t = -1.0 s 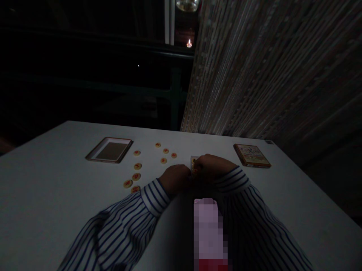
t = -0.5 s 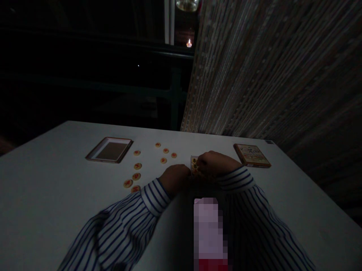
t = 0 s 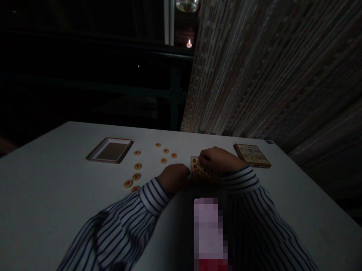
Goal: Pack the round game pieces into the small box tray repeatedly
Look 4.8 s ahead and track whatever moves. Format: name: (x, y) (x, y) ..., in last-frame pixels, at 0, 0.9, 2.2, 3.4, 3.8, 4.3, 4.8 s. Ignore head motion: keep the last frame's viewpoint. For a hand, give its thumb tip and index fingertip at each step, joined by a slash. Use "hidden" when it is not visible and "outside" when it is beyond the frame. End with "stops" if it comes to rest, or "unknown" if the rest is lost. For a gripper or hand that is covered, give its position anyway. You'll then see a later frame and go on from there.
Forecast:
left hand: (189, 179)/(188, 179) (182, 155)/(182, 157) (191, 211)/(191, 212) (176, 188)/(178, 186) (171, 185)/(173, 178) (171, 191)/(176, 181) (170, 192)/(176, 183)
right hand: (202, 159)/(203, 162) (204, 149)/(202, 151) (208, 189)/(202, 184) (206, 194)/(202, 192) stops

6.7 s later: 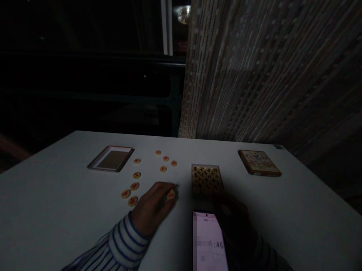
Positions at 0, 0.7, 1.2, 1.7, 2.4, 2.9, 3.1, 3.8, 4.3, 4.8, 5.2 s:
round wooden game piece with red character: (171, 195) (177, 195) (191, 175) (196, 179) (198, 176) (208, 173) (211, 176) (205, 177) stops
left hand: (173, 200)/(177, 186) (183, 199)/(181, 190) (197, 176)/(192, 170) (198, 178)/(195, 176) (197, 177)/(197, 176) (192, 175)/(193, 176) (190, 176)/(190, 176) (192, 179)/(192, 179) stops
right hand: (216, 198)/(210, 197) (217, 199)/(212, 196) (220, 194)/(215, 193) (222, 192)/(218, 188) (201, 183)/(197, 179) (210, 179)/(207, 174) (213, 181)/(211, 173) (208, 181)/(204, 176) (206, 181)/(204, 179) stops

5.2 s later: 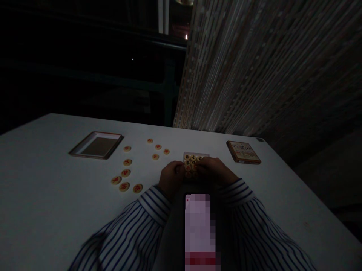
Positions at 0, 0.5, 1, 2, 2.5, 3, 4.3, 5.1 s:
left hand: (183, 167)/(185, 166) (183, 167)/(185, 166) (183, 167)/(185, 166) (183, 169)/(185, 166) (182, 169)/(184, 166) (182, 169)/(184, 166) (184, 170)/(186, 167) (184, 174)/(187, 171)
right hand: (198, 168)/(195, 167) (199, 169)/(195, 167) (204, 162)/(201, 161) (212, 166)/(209, 169) (211, 166)/(209, 171) (215, 164)/(212, 165) stops

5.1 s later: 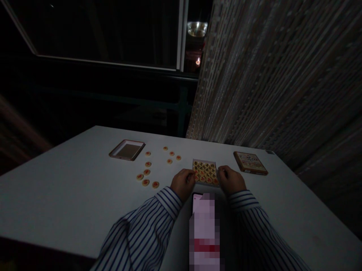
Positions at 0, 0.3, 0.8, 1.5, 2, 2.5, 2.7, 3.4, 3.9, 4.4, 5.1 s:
round wooden game piece with red character: (170, 161) (170, 161) (170, 161) (170, 161) (171, 161) (178, 160) (181, 162) (193, 168) (199, 172) (203, 173) (203, 173)
left hand: (193, 176)/(195, 174) (190, 173)/(193, 171) (179, 156)/(179, 155) (170, 163)/(169, 158) (171, 161)/(170, 158) (179, 162)/(179, 155) (183, 164)/(183, 157) (194, 171)/(193, 165) (199, 176)/(198, 169) (202, 179)/(203, 172) (201, 178)/(200, 172)
right hand: (221, 170)/(219, 170) (221, 169)/(219, 170) (220, 169)/(216, 169) (204, 169)/(203, 170) (205, 170)/(204, 171) (204, 171)/(203, 168) (205, 172)/(204, 167) (210, 172)/(208, 170) (205, 174)/(204, 176) (206, 175)/(204, 171) (207, 175)/(204, 170)

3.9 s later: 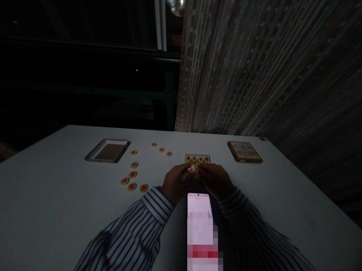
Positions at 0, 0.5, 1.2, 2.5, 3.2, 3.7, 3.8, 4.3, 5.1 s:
round wooden game piece with red character: (191, 169) (196, 170) (196, 169) (195, 169) (195, 169) (198, 168) (200, 166) (206, 166) (205, 167)
left hand: (192, 173)/(191, 165) (196, 177)/(197, 168) (194, 175)/(193, 169) (192, 171)/(193, 168) (192, 171)/(193, 167) (189, 168)/(191, 167) (187, 166)/(188, 165) (187, 169)/(185, 165) (186, 170)/(186, 167)
right hand: (199, 171)/(198, 172) (200, 172)/(197, 167) (200, 172)/(198, 166) (197, 173)/(194, 167) (195, 176)/(193, 172) (197, 172)/(197, 168) (199, 172)/(200, 165) (206, 169)/(206, 163) (205, 170)/(205, 164)

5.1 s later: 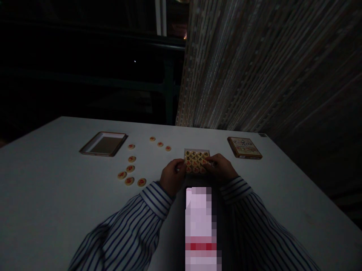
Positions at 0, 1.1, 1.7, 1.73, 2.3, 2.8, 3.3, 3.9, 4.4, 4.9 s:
right hand: (205, 165)/(204, 159) (205, 165)/(204, 161) (205, 164)/(203, 161) (205, 165)/(203, 161) (205, 165)/(203, 162) (205, 165)/(203, 162) (208, 162)/(205, 160) (212, 161)/(208, 160) stops

